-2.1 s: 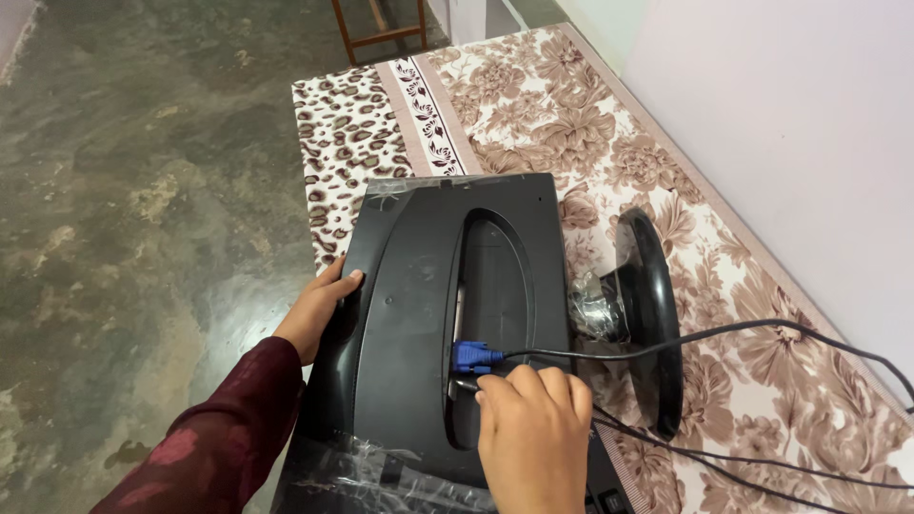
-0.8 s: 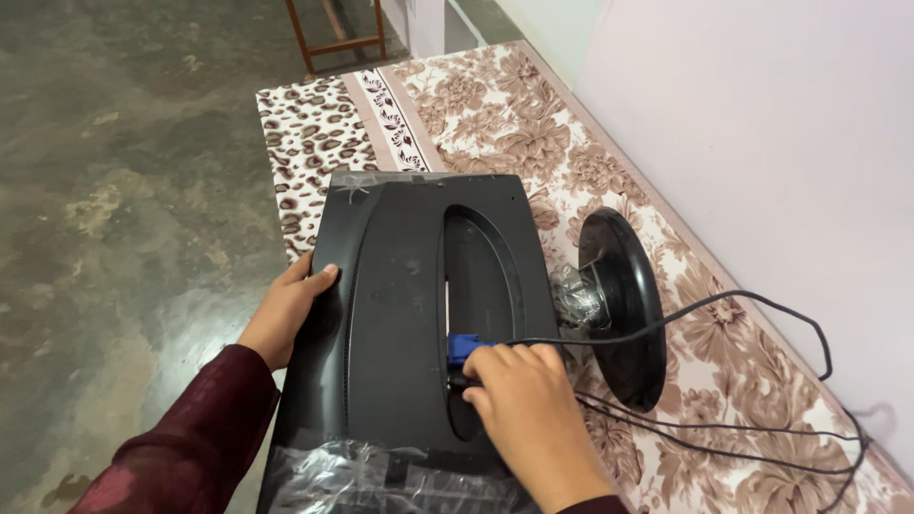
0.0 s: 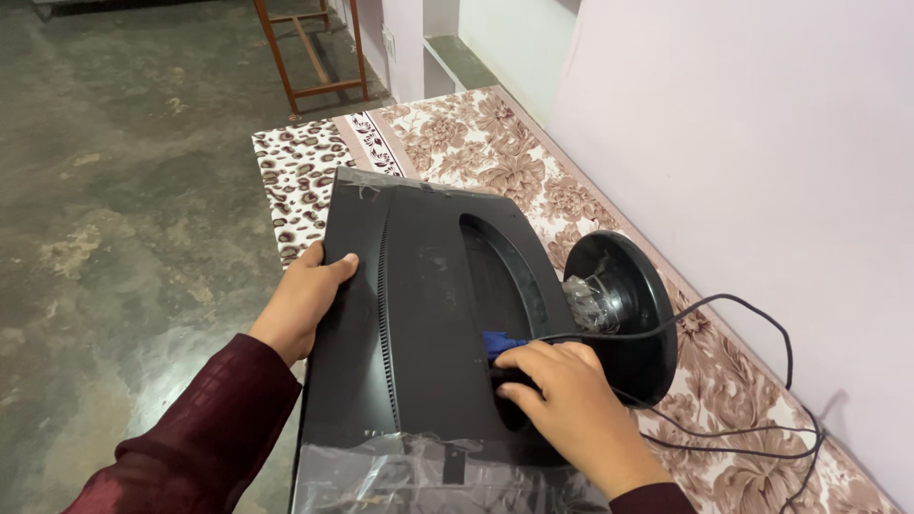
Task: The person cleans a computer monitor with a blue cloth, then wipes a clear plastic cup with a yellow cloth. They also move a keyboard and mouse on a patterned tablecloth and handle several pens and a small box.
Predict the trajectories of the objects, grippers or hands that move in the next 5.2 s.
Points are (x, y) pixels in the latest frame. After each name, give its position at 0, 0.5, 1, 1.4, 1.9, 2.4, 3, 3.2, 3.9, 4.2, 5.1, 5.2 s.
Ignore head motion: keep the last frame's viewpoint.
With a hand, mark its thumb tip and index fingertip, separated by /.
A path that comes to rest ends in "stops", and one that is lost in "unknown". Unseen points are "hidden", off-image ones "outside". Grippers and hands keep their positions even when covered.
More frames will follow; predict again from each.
black computer monitor: (436, 340) (439, 330) (436, 329) (437, 327) (441, 331) (443, 328) (457, 324) (469, 322) (567, 306) (613, 284) (703, 229) (718, 232)
black power cable: (503, 378) (507, 371) (505, 370) (505, 372) (512, 372) (517, 374) (532, 373) (547, 367) (657, 341) hidden hidden hidden
left hand: (351, 258)/(354, 252) (354, 249)/(356, 243) (352, 249)/(354, 243) (353, 244)/(355, 231) (355, 248)/(356, 242) (362, 242)/(363, 232) (375, 231)/(369, 230) (383, 228)/(382, 226) (481, 200)/(477, 196) (552, 153)/(533, 151) (694, 155)/(703, 27) (646, 214)/(710, 115)
right hand: (503, 387)/(498, 361) (508, 373)/(507, 365) (510, 380)/(513, 362) (504, 385)/(502, 366) (515, 380)/(508, 360) (522, 389)/(523, 367) (537, 388)/(533, 364) (551, 375)/(547, 359) (711, 374)/(683, 363) (774, 308)/(739, 296) (764, 291)/(758, 250) (777, 285)/(759, 242)

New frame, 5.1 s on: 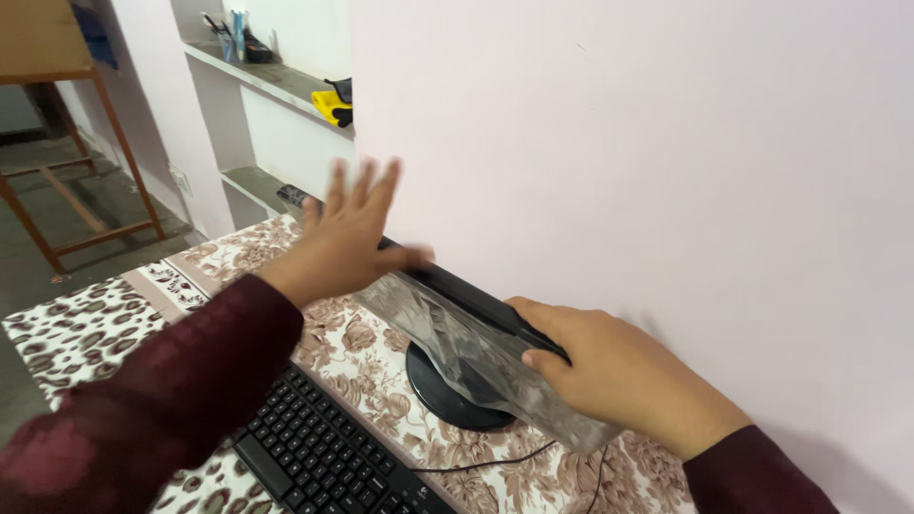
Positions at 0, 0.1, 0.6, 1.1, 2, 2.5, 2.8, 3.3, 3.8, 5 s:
black computer monitor: (450, 328) (461, 328) (480, 325) (494, 322) (507, 347) stops
black keyboard: (326, 454) (326, 454) (326, 454) (326, 454) (326, 454) (326, 454) (326, 454) (326, 454) outside outside
left hand: (435, 255)/(396, 154) (421, 317)/(441, 214) (469, 266)/(465, 237) (479, 258)/(480, 229) (376, 328)/(380, 286) (264, 475)/(215, 439) outside/(186, 479) outside/(104, 491) (231, 446)/(197, 425) (256, 458)/(245, 430)
right hand: (524, 360)/(514, 318) (530, 351)/(511, 312) (574, 332)/(592, 304) (585, 320)/(599, 283) (596, 433)/(580, 402) outside outside outside outside outside

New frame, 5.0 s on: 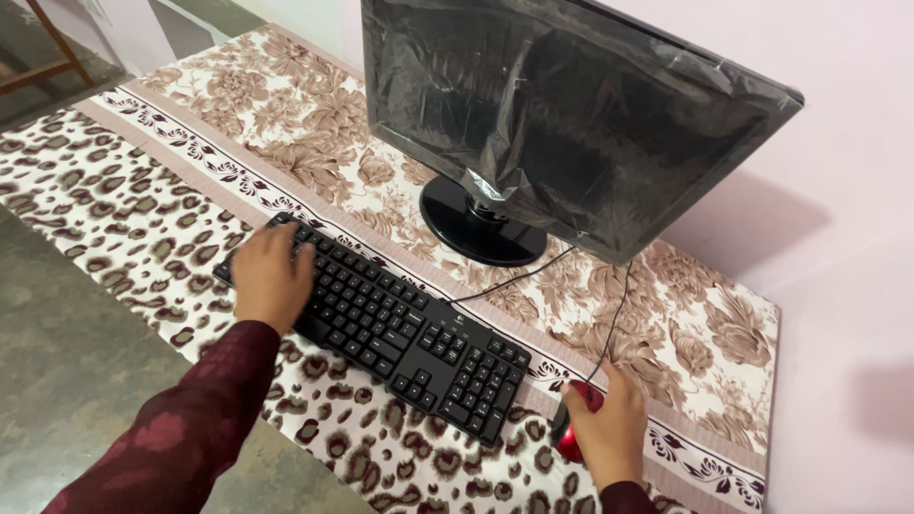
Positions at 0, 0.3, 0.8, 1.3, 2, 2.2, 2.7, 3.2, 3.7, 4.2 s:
black keyboard: (374, 326) (374, 326) (374, 326) (374, 326) (400, 307) (400, 307) (394, 315) stops
red computer mouse: (574, 421) (560, 414) (558, 416) (554, 417) (549, 418) (549, 418) (549, 418) (545, 416) (550, 428) (550, 428)
left hand: (308, 248)/(292, 226) (452, 313)/(451, 283) (529, 388)/(533, 347) (360, 256)/(337, 234) (282, 223)/(270, 226) (283, 229)/(276, 232) (331, 217)/(327, 197) (427, 275)/(434, 247) (445, 313)/(458, 276) (374, 277)/(399, 230)
right hand: (569, 387)/(604, 365) (548, 401)/(581, 389) (540, 401)/(580, 387) (532, 366)/(540, 350) (536, 335)/(541, 350) (536, 335)/(539, 346) (572, 362)/(573, 354) (548, 412)/(556, 385) (585, 411)/(582, 393) (573, 360)/(566, 323)

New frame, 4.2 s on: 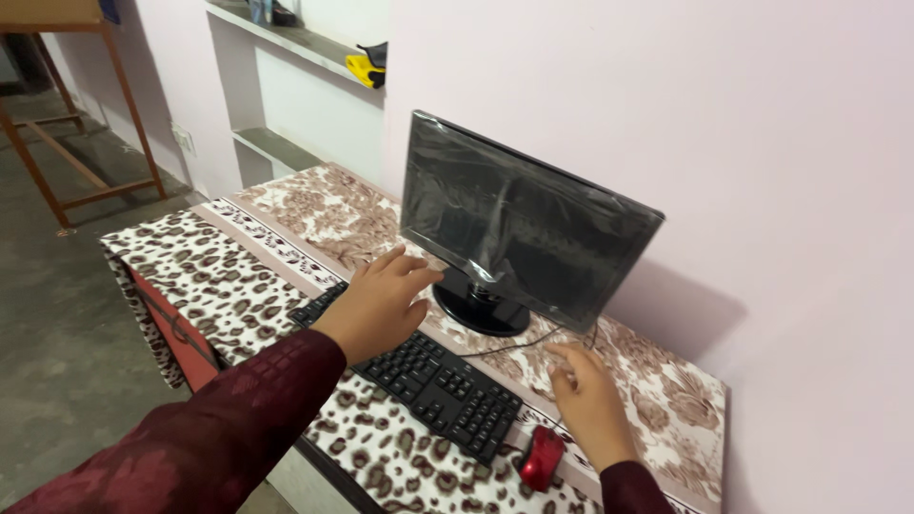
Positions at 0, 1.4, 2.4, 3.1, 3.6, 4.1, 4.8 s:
left hand: (421, 305)/(437, 276) (21, 11)/(42, 3) outside outside outside outside outside
right hand: (553, 371)/(547, 348) (169, 24)/(166, 24) outside outside outside outside outside

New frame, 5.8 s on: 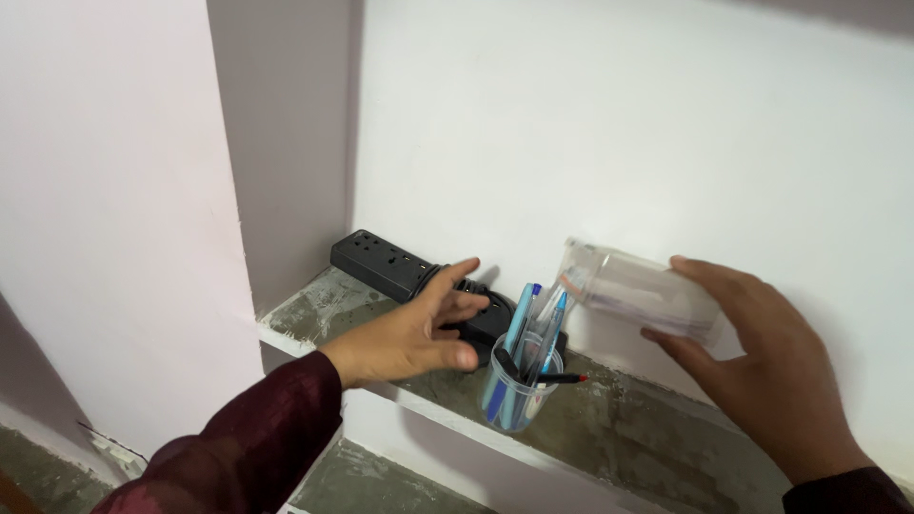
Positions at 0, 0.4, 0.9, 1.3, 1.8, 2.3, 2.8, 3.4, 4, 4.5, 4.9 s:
small clear plastic box with label: (638, 296) (662, 295) (675, 325) (708, 391) outside hidden hidden hidden hidden hidden hidden
clear plastic cup: (517, 388) (516, 382) (526, 379) (562, 395) outside outside hidden outside outside outside outside
bunch of pens and a ruler: (530, 343) (531, 331) (538, 326) (572, 337) (849, 476) hidden hidden hidden outside outside hidden
left hand: (479, 356)/(472, 260) (522, 403)/(511, 289) (538, 389)/(522, 293) (573, 410)/(556, 304) outside/(800, 415) unknown
right hand: (652, 338)/(679, 264) (667, 335)/(703, 272) (680, 365)/(715, 301) (714, 433)/(750, 369) outside unknown

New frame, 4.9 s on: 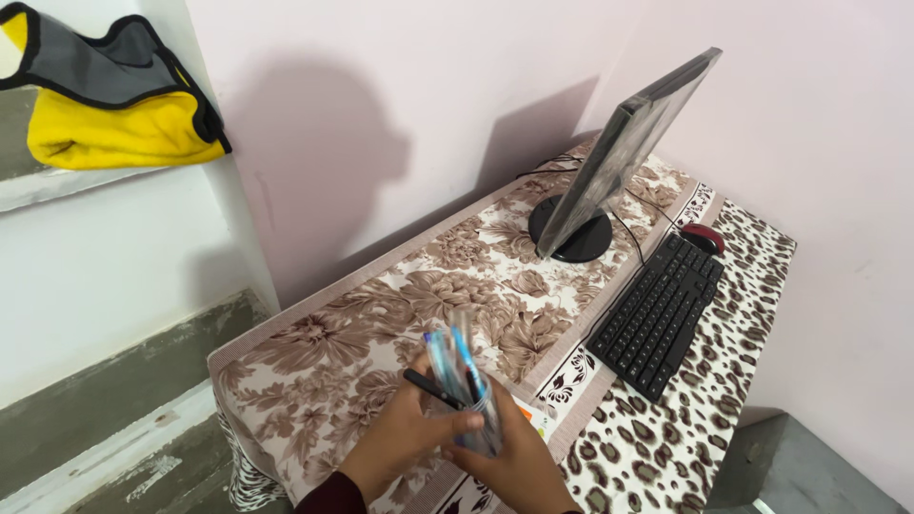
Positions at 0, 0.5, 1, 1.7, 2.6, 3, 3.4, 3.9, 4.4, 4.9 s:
small clear plastic box with label: (528, 420) (528, 420) (528, 420) (528, 420) (528, 420) (528, 420) (528, 420) (563, 361) (572, 340) (631, 352)
clear plastic cup: (471, 425) (460, 428) (489, 428) (513, 415) (519, 427) (521, 430) (515, 425) stops
bunch of pens and a ruler: (457, 378) (428, 375) (392, 391) (430, 358) (437, 368) (452, 356) (454, 345) stops
left hand: (479, 417)/(461, 356) (430, 343)/(431, 341) (408, 358)/(391, 342) (432, 374)/(410, 327) (425, 411)/(414, 331) (441, 386)/(417, 317) (465, 370)/(464, 327) (535, 413)/(547, 341) (520, 382)/(539, 316) (585, 373)/(561, 316)
right hand: (447, 453)/(477, 366) (443, 466)/(471, 380) (470, 466)/(504, 388) (490, 446)/(531, 385) (500, 459)/(531, 413) (509, 463)/(526, 418) (537, 458)/(527, 417) (543, 447)/(534, 411) (547, 435)/(541, 406) (613, 355)/(577, 346)

